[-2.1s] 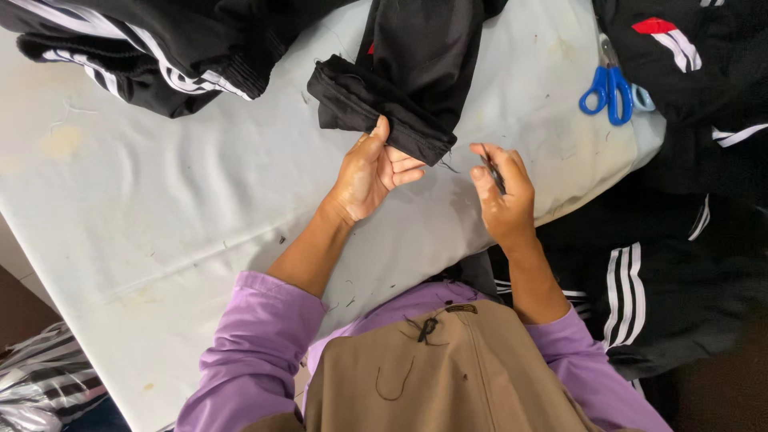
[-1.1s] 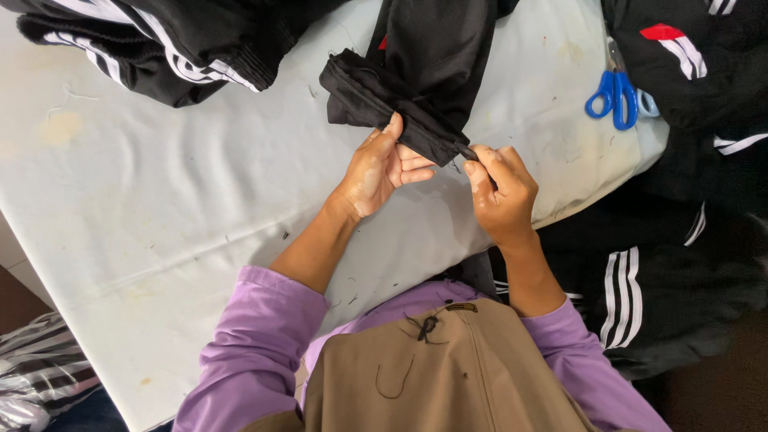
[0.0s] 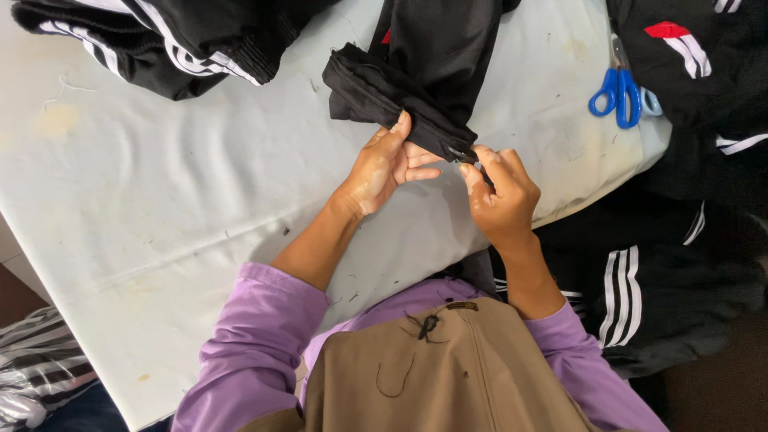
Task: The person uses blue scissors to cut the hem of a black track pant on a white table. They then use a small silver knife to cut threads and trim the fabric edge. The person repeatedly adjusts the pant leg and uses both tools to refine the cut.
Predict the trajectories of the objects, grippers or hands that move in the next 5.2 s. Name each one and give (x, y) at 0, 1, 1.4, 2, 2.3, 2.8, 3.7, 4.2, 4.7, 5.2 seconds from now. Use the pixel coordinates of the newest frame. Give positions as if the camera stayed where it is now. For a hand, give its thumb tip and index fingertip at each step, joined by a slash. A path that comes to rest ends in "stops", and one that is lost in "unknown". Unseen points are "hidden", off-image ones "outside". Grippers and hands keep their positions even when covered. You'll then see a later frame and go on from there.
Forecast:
black track pants: (426, 66) (429, 66) (437, 62) (433, 55) (429, 49) (429, 54) (430, 59) (434, 59) stops
blue-handled scissors: (620, 76) (620, 76) (620, 76) (605, 100) (589, 138) (532, 169) (519, 161) (498, 164) (501, 173) (502, 170)
small silver thread snips: (473, 162) (494, 176) (514, 88) stops
left hand: (407, 116)/(426, 123) (414, 118)/(432, 125) (428, 130)/(435, 123) (398, 109)/(436, 126) (376, 104)/(435, 133) (416, 132)/(423, 122) (390, 113)/(436, 128) (399, 132)/(429, 138) (409, 121)/(442, 126) (410, 123)/(436, 132)
right hand: (465, 163)/(472, 151) (466, 168)/(472, 152) (529, 99)/(545, 77) (601, 139)/(621, 134) (597, 175)/(589, 172) (512, 219)/(536, 192) (553, 191)/(567, 170) (519, 202)/(538, 174) (524, 206)/(538, 194) (515, 198)/(537, 190)

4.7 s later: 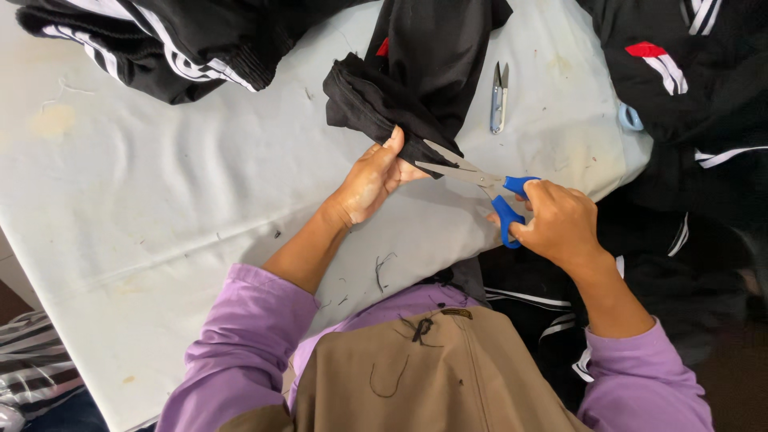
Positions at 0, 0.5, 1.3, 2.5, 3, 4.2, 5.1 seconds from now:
blue-handled scissors: (490, 181) (490, 178) (494, 168) (501, 167) (489, 161) stops
left hand: (400, 129)/(432, 135) (401, 131)/(426, 140) (401, 132)/(422, 141) (391, 130)/(405, 128) (393, 133)/(406, 126) (387, 139)/(394, 119) (397, 130)/(398, 108)
right hand: (512, 214)/(525, 202) (503, 206)/(524, 199) (527, 190)/(533, 191) (531, 188)/(537, 193) (523, 182)/(528, 189) (500, 182)/(504, 182) (513, 188)/(514, 188)

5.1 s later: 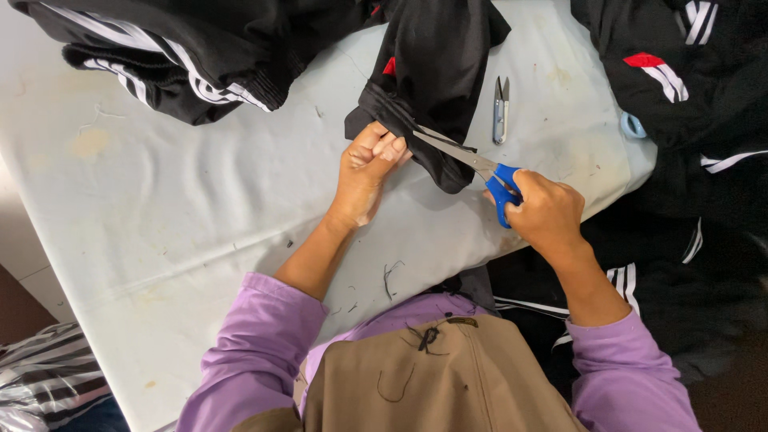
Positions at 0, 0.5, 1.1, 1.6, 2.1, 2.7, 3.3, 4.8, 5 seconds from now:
blue-handled scissors: (485, 167) (483, 166) (483, 163) (479, 167) (473, 171) (470, 162) (461, 163) (587, 92) (587, 92)
left hand: (401, 143)/(402, 123) (407, 149)/(407, 130) (418, 152)/(412, 118) (420, 155)/(411, 118) (421, 157)/(412, 116) (438, 172)/(432, 130) (438, 173)/(433, 133) (417, 165)/(412, 144) (449, 194)/(461, 174)
right hand: (515, 196)/(516, 196) (518, 197)/(517, 203) (518, 192)/(518, 201) (510, 197)/(513, 206) (470, 205)/(499, 204) (459, 197)/(489, 192) (456, 194)/(487, 200) (455, 179)/(460, 163) (460, 185)/(467, 177)

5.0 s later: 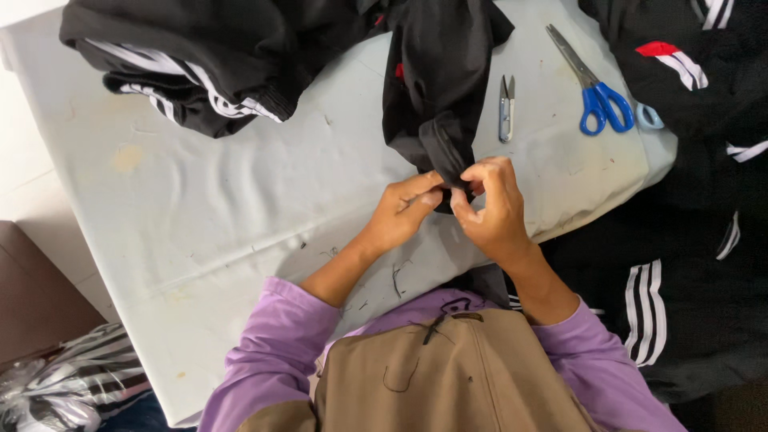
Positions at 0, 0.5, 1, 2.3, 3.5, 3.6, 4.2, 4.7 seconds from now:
black track pants: (439, 90) (461, 87) (480, 84) (413, 94) (402, 85) (403, 82) (402, 74) (402, 82)
blue-handled scissors: (592, 86) (592, 86) (592, 86) (592, 86) (592, 86) (592, 86) (598, 98) (598, 106)
left hand: (449, 191)/(460, 171) (449, 168)/(464, 152) (424, 123)/(448, 119) (320, 146)/(390, 148) (387, 151)/(361, 127) (390, 154)/(373, 134) (396, 138)/(397, 161) (379, 134)/(393, 121)
right hand: (460, 182)/(466, 174) (472, 217)/(467, 218) (505, 217)/(502, 220) (441, 164)/(423, 169) (545, 96)/(565, 89) (537, 98)/(558, 95) (599, 124)/(620, 118) (458, 162)/(462, 142)

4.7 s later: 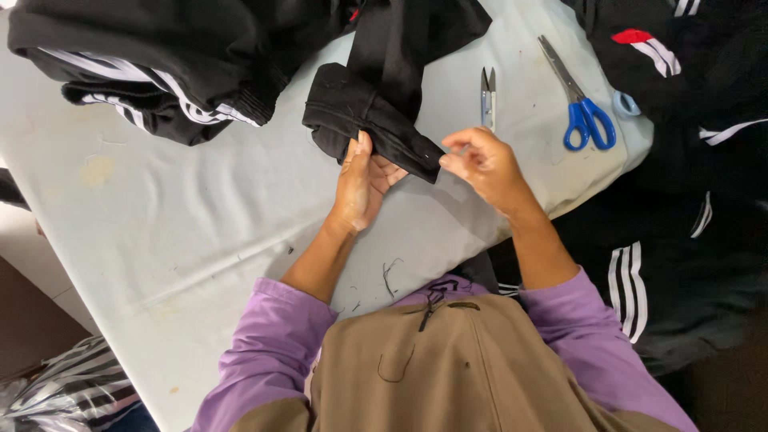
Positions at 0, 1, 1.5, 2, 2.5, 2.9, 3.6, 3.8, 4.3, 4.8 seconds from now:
blue-handled scissors: (577, 100) (575, 102) (588, 128) (507, 172) (485, 182) (480, 181) (464, 175) (466, 175) (470, 177) (479, 177)
left hand: (361, 136)/(375, 122) (387, 148)/(378, 168) (398, 159)/(378, 172) (382, 154)/(384, 139) (383, 155)/(386, 140) (387, 157)/(389, 143) (405, 171)/(407, 152) (407, 171)/(408, 150) (407, 174)/(410, 152) (396, 159)/(397, 142)
right hand: (442, 161)/(446, 140) (587, 120)/(597, 103) (585, 166)/(604, 156) (496, 217)/(512, 191) (493, 214)/(514, 202) (491, 212)/(510, 202) (473, 212)/(502, 199) (475, 212)/(506, 201) (475, 214)/(506, 204) (495, 208)/(515, 200)

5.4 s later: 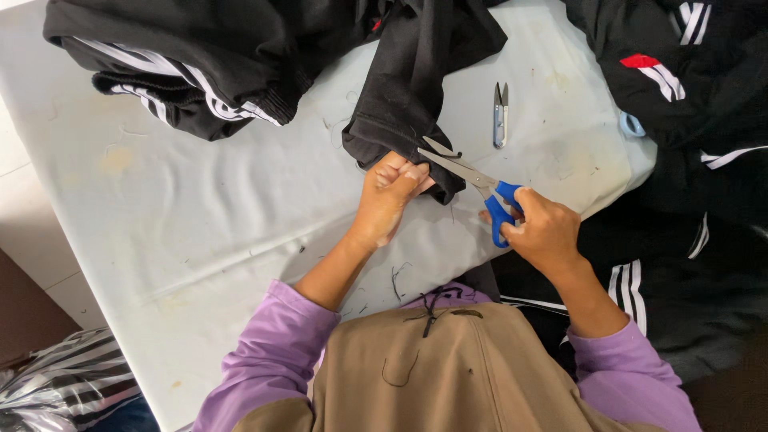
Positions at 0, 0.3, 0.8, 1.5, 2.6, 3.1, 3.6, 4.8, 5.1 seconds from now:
blue-handled scissors: (485, 184) (487, 181) (589, 111) (566, 93) stops
small silver thread snips: (500, 115) (500, 115) (500, 115) (500, 115) (502, 112) (505, 128) (429, 136) (458, 162) (446, 158)
left hand: (422, 172)/(424, 155) (420, 173)/(423, 156) (403, 158)/(387, 170) (395, 145)/(403, 131) (408, 151)/(419, 141) (412, 151)/(424, 144) (417, 158)/(420, 142) (408, 147)/(418, 144) (409, 149)/(421, 144)
right hand: (497, 214)/(518, 211) (491, 215)/(513, 210) (583, 145)/(611, 128) (436, 193)/(434, 195) (489, 134)/(504, 115) (495, 153)/(500, 124) (407, 142)/(409, 125) (446, 165)/(439, 143) (444, 162)/(439, 139)

